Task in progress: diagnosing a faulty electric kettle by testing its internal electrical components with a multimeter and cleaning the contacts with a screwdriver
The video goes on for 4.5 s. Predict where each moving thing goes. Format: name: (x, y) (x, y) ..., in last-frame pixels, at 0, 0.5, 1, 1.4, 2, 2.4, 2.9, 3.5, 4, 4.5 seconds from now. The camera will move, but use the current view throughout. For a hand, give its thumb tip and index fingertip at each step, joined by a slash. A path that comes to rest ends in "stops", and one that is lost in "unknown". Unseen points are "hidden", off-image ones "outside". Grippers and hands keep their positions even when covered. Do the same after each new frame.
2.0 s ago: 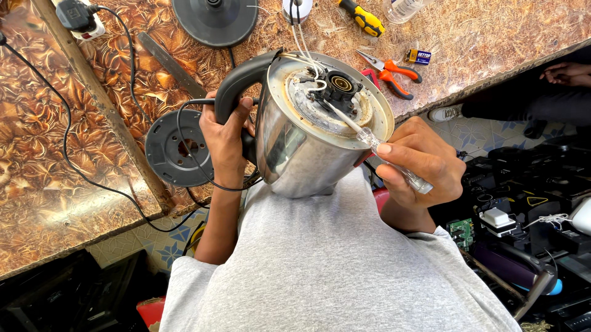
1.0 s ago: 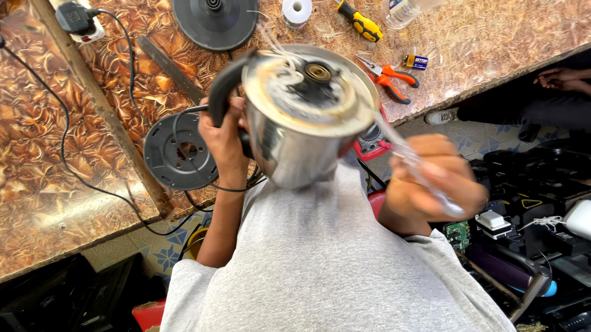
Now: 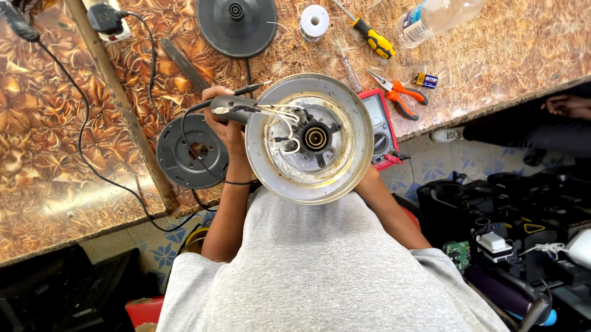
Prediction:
stainless steel electric kettle: (307, 138) (322, 144) (321, 138) (327, 129) (328, 128) (321, 135) (316, 135) stops
red multimeter probe: hidden (422, 141) (383, 150) (407, 152) (399, 161) (394, 165) (391, 166) stops
black multimeter probe: (231, 94) (241, 98) (250, 91) (216, 98) (266, 165) (265, 170) (265, 179) (269, 182) stops
left hand: (239, 103)/(229, 91) (260, 109)/(246, 96) (270, 104)/(260, 84) (221, 119)/(218, 80) (245, 189)/(279, 165) (251, 191)/(281, 166) (253, 205)/(277, 173) (266, 209)/(283, 178) stops
right hand: (342, 124)/(346, 114) (429, 142)/(453, 118) (375, 175)/(377, 153) (416, 162)/(387, 145) (405, 173)/(374, 154) (394, 179)/(366, 157) (390, 180)/(362, 156) (383, 180)/(357, 157) (378, 181)/(355, 156) (377, 179)/(354, 156)

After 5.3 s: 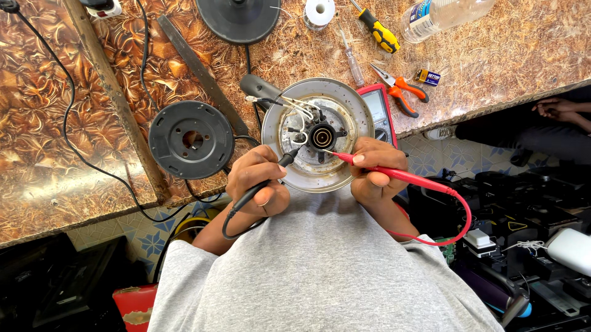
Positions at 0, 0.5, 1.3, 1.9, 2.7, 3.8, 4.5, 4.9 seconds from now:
red multimeter probe: (391, 172) (387, 171) (379, 180) (377, 188) (382, 186) stops
black multimeter probe: (266, 179) (269, 178) (268, 182) (263, 188) (265, 187) (264, 190) (281, 190) (283, 186)
left hand: (262, 204)/(282, 172) (269, 202)/(286, 169) (265, 208)/(284, 174) (255, 212)/(275, 179) (264, 213)/(281, 180) (266, 209)/(284, 175) (293, 202)/(300, 173) (293, 198)/(303, 170)
right hand: (380, 186)/(358, 160) (377, 182)/(356, 159) (369, 189)/(347, 166) (367, 201)/(343, 174) (374, 201)/(351, 173) (378, 197)/(355, 168) stops

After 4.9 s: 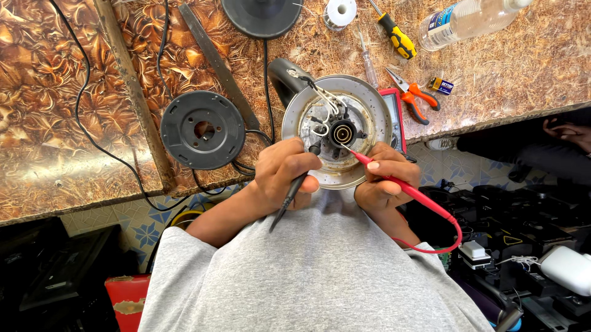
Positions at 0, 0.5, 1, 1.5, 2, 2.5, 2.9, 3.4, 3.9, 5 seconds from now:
red multimeter probe: (399, 183) (394, 187) (397, 188) (393, 188) (390, 190) (386, 184) (383, 187) (386, 190) (378, 195) (393, 186)
black multimeter probe: (300, 177) (296, 177) (297, 179) (295, 180) (290, 179) (293, 179) (291, 175) (288, 175) (286, 184) (281, 181)
left hand: (311, 189)/(321, 163) (305, 191)/(316, 166) (305, 193)/(316, 168) (303, 194)/(314, 168) (295, 199)/(307, 172) (298, 197)/(309, 171) (292, 203)/(303, 170) (287, 199)/(297, 174) (284, 211)/(301, 179) (279, 205)/(297, 173)
right hand: (392, 197)/(369, 168) (388, 187)/(367, 171) (392, 194)/(369, 172) (385, 189)/(364, 171) (383, 190)/(360, 176) (375, 188)/(361, 168) (367, 187)/(351, 163) (372, 194)/(352, 167) (367, 210)/(351, 182) (391, 200)/(369, 172)

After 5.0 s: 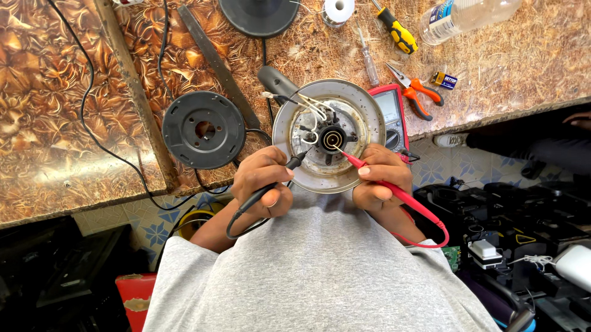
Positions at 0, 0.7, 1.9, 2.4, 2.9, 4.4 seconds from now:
stainless steel electric kettle: (328, 135) (326, 137) (326, 139) (326, 139) (327, 138) (361, 135)
red multimeter probe: (388, 185) (381, 189) (378, 192) (379, 192) (379, 193) (481, 208)
black multimeter probe: (272, 182) (277, 182) (289, 190) (290, 192) (289, 188) (274, 122)
left hand: (270, 205)/(290, 174) (278, 200)/(297, 170) (289, 212)/(305, 180) (294, 214)/(308, 180) (288, 212)/(304, 178) (285, 94)/(291, 85)
right hand: (385, 199)/(364, 172) (374, 191)/(355, 172) (370, 190)/(350, 176) (370, 187)/(350, 176) (370, 192)/(354, 175) (503, 232)/(467, 198)

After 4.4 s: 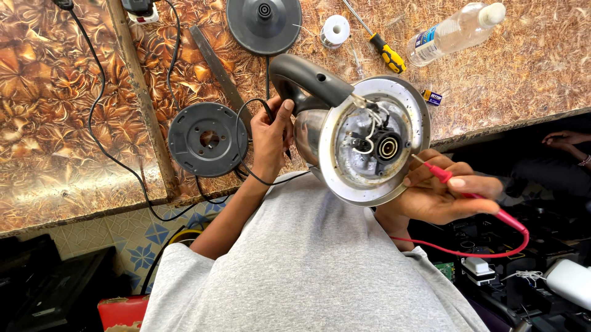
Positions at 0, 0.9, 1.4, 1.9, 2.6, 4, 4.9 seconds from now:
stainless steel electric kettle: (360, 136) (344, 121) (349, 122) (353, 122) (352, 125) (347, 129) (346, 131)
red multimeter probe: (471, 194) (435, 162) (421, 166) (413, 170) (404, 171) (395, 177) (391, 181)
black multimeter probe: (277, 129) (261, 133) (288, 158) (300, 170) (307, 169) (310, 174) (309, 173)
left hand: (288, 103)/(293, 96) (254, 105)/(267, 94) (255, 190)/(291, 149) (297, 196)/(306, 163) (299, 203)/(311, 165) (307, 211)/(315, 172) (306, 209)/(314, 169)
right hand: (492, 213)/(458, 186) (450, 168)/(420, 151) (424, 162)/(400, 151) (411, 163)/(392, 154) (401, 164)/(384, 156) (392, 171)/(372, 163) (387, 177)/(368, 167)

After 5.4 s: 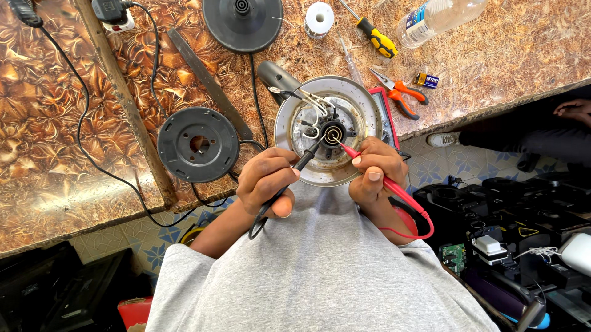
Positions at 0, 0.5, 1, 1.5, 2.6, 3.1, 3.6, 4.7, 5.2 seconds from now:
stainless steel electric kettle: (327, 129) (326, 129) (327, 129) (327, 129) (328, 128) (326, 122) (329, 114) (313, 126) (314, 128)
red multimeter probe: (380, 176) (381, 175) (381, 175) (380, 177) (380, 178) (371, 179) (381, 184) (354, 183) (353, 185)
black multimeter probe: (290, 178) (290, 178) (293, 179) (289, 175) (282, 181) (277, 171) (279, 151) (261, 166) (263, 171)
left hand: (289, 215)/(297, 171) (291, 215)/(298, 172) (294, 219)/(299, 175) (283, 220)/(291, 173) (293, 216)/(301, 166) (269, 205)/(291, 167) (287, 160)/(283, 143) (262, 181)/(263, 160) (266, 188)/(267, 169)
right hand: (376, 174)/(358, 165) (378, 171)/(358, 163) (377, 171)/(357, 163) (377, 172)/(358, 165) (376, 184)/(360, 164) (355, 159)/(366, 165) (357, 174)/(352, 154) (327, 161)/(330, 154) (326, 163)/(328, 156)

